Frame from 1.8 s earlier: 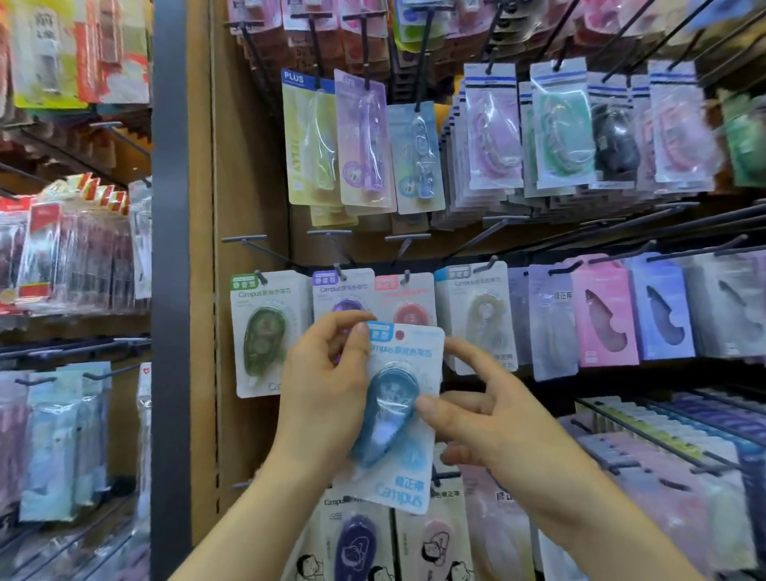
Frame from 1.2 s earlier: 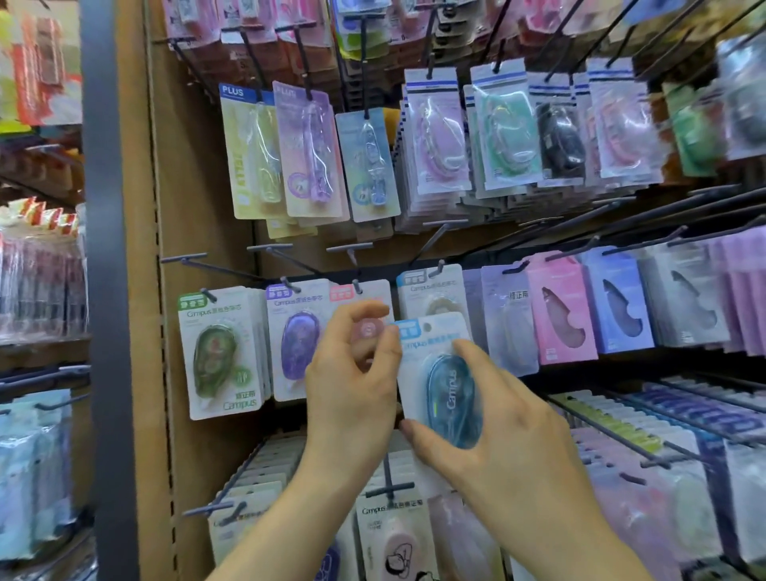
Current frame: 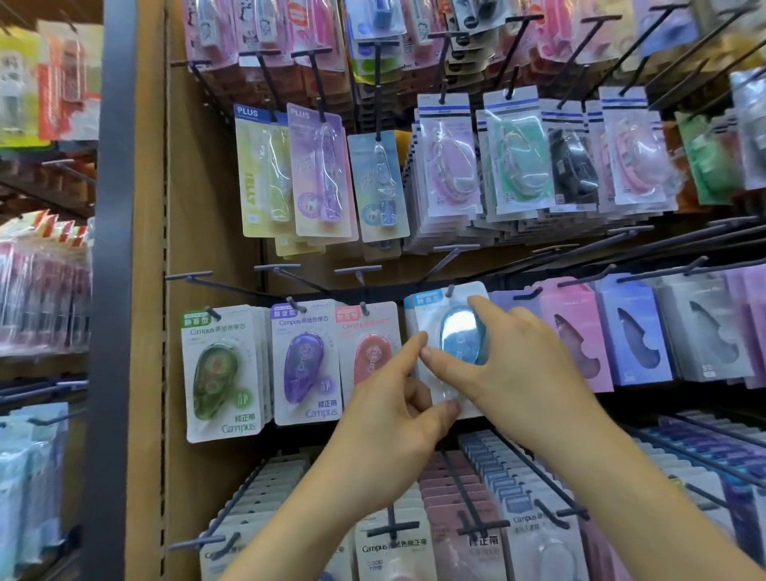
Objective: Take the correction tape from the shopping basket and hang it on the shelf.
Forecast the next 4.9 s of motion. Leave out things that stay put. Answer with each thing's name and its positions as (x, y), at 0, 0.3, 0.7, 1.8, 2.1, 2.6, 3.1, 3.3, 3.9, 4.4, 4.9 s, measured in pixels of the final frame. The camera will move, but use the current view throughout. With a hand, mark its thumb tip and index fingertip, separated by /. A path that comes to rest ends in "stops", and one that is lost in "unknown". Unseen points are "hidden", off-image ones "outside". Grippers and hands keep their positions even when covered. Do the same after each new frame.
left hand: (450, 400)/(425, 320) (441, 393)/(419, 318) (380, 423)/(383, 339) outside/(498, 553) outside unknown
right hand: (420, 345)/(457, 307) (419, 357)/(459, 312) (427, 359)/(455, 305) outside/(501, 561) outside unknown

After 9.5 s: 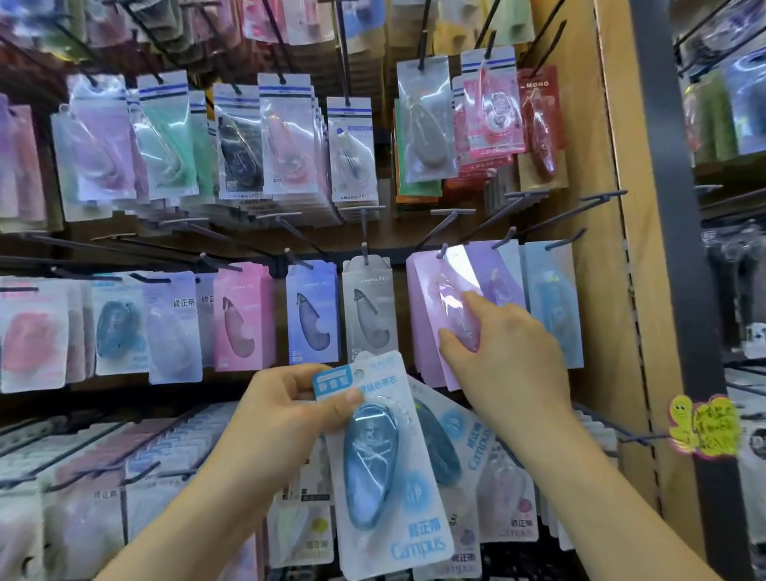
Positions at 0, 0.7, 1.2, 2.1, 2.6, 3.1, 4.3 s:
blue Campus correction tape pack: (381, 465) (346, 484) (341, 444) (129, 467) outside outside outside
blue Campus correction tape pack: (309, 477) hidden hidden (286, 424) (177, 530) outside (50, 347)
blue Campus correction tape pack: (445, 443) (422, 501) (409, 493) (352, 496) (211, 517) (69, 539) (27, 430)
left hand: (361, 394)/(368, 386) (340, 408)/(347, 403) (330, 367)/(324, 363) (117, 395)/(159, 347) (108, 490)/(154, 465) outside outside/(13, 345)
right hand: (445, 320)/(460, 283) (338, 458)/(336, 378) (350, 506)/(345, 381) (352, 534)/(336, 427) unknown

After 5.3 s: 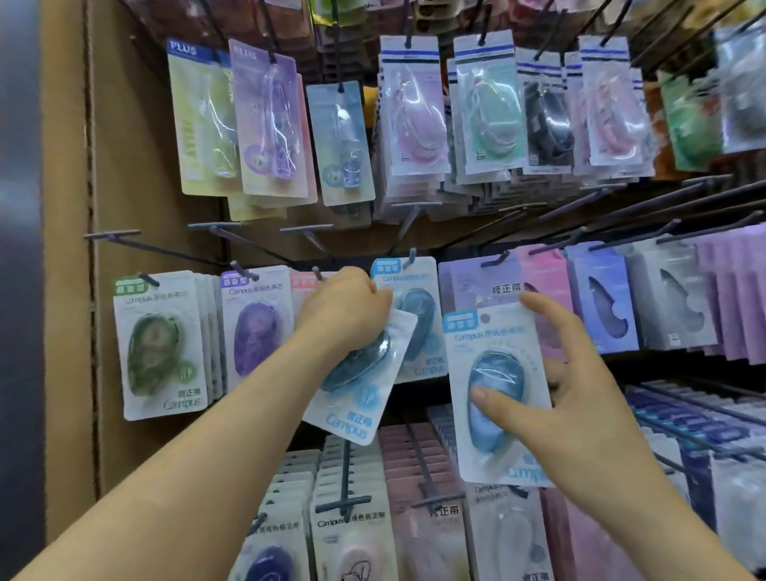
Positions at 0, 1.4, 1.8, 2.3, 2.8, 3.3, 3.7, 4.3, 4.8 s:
blue Campus correction tape pack: (359, 369) (344, 471) (327, 466) (287, 473) (317, 453) (368, 409) (419, 360) (426, 316) (412, 321)
blue Campus correction tape pack: (409, 321) (371, 305) hidden hidden hidden hidden hidden hidden hidden
blue Campus correction tape pack: (499, 393) (431, 308) (423, 311) (404, 316) (402, 316) (384, 297) (384, 297) hidden hidden
left hand: (383, 284)/(372, 308) (414, 339)/(399, 389) (406, 334)/(381, 378) (351, 340)/(359, 372) (322, 340)/(325, 314) (347, 304)/(343, 295) (425, 356)/(387, 277) (438, 311)/(397, 248) (394, 394)/(392, 299)
right hand: (467, 395)/(515, 292) (424, 287)/(434, 250) (375, 302)/(408, 270) (384, 323)/(424, 297) (389, 323)/(423, 278) (396, 387)/(408, 294) (455, 345)/(442, 318) (437, 290)/(438, 254) (380, 324)/(425, 290)

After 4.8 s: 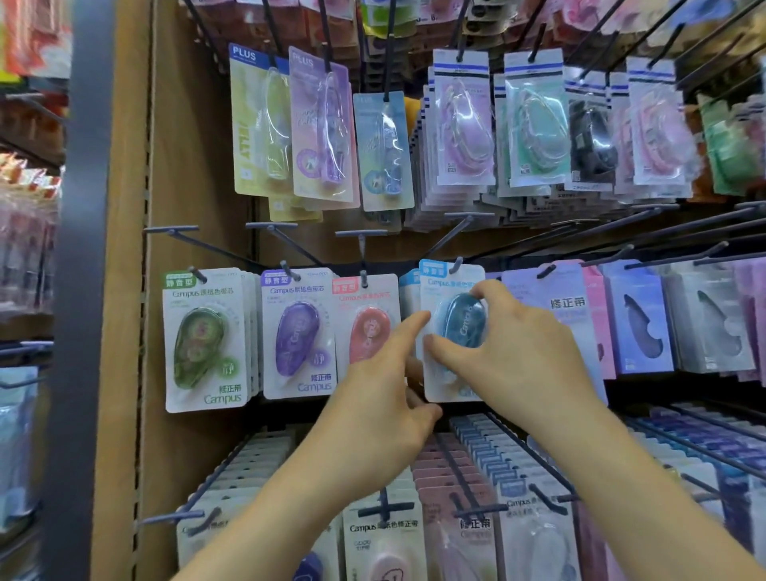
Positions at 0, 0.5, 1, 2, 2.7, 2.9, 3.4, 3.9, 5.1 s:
blue Campus correction tape pack: (458, 329) (440, 325) (444, 318) stops
left hand: (436, 401)/(439, 306) (376, 384)/(390, 328) (423, 458)/(447, 432) unknown
right hand: (425, 331)/(468, 299) (418, 328)/(456, 283) (524, 388)/(516, 377) unknown

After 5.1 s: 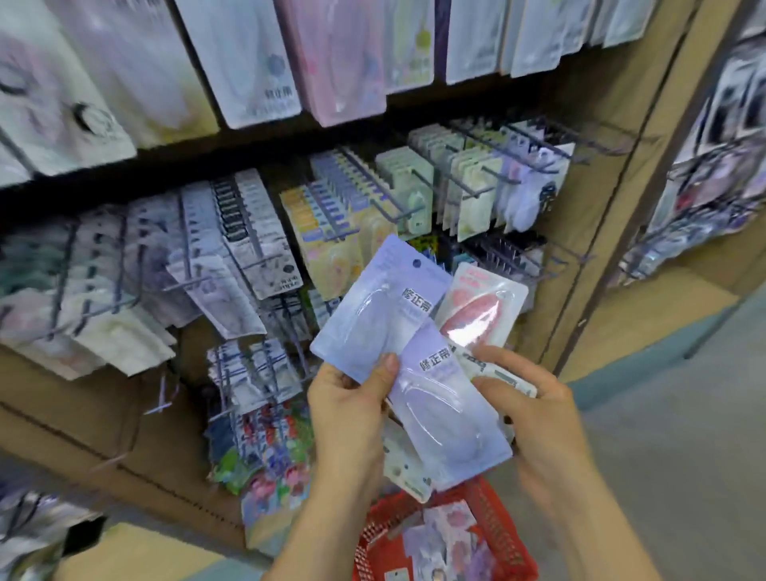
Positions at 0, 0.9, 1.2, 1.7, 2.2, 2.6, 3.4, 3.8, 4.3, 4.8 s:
lavender correction tape pack: (381, 309) (321, 132) (236, 66) outside outside hidden outside outside outside outside
lavender correction tape pack: (445, 407) (401, 294) (408, 221) (480, 115) outside outside outside outside outside outside
bunch of pink and white correction tape packs: (479, 329) (449, 164) (458, 108) outside outside hidden outside outside outside outside
left hand: (394, 359)/(382, 337) (338, 214)/(314, 167) (245, 160)/(206, 94) (431, 132)/(346, 21) outside unknown
right hand: (467, 381)/(467, 354) (406, 247)/(394, 226) (423, 177)/(416, 141) (474, 53)/outside outside outside outside outside outside outside

